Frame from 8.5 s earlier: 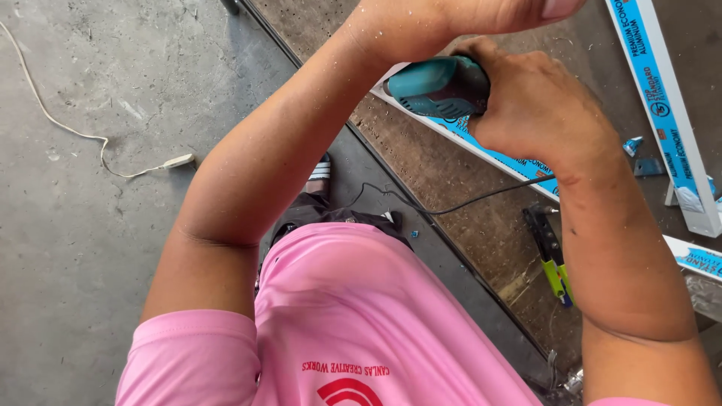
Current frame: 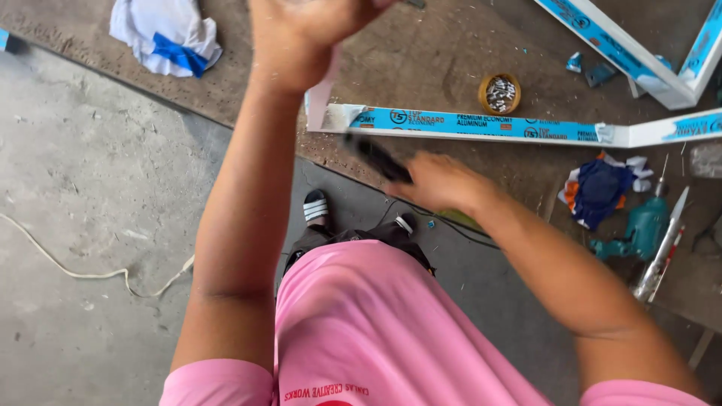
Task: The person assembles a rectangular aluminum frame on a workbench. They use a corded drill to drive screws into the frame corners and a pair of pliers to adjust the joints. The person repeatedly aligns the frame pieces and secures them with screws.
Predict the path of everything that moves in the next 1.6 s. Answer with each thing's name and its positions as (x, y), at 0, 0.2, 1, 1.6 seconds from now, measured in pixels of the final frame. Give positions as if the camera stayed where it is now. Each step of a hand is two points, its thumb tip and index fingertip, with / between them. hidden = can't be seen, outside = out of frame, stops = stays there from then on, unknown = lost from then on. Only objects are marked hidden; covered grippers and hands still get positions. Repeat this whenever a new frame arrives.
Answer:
long bent aluminum strip with blue film: hidden (512, 118) (496, 132) (492, 129)
black rivet pliers with green handles: (408, 180) (496, 223) (549, 178) (525, 168)
right hand: (387, 192)/(407, 183) (472, 229)/(487, 224) (527, 174)/(540, 160) (501, 108)/(498, 108)

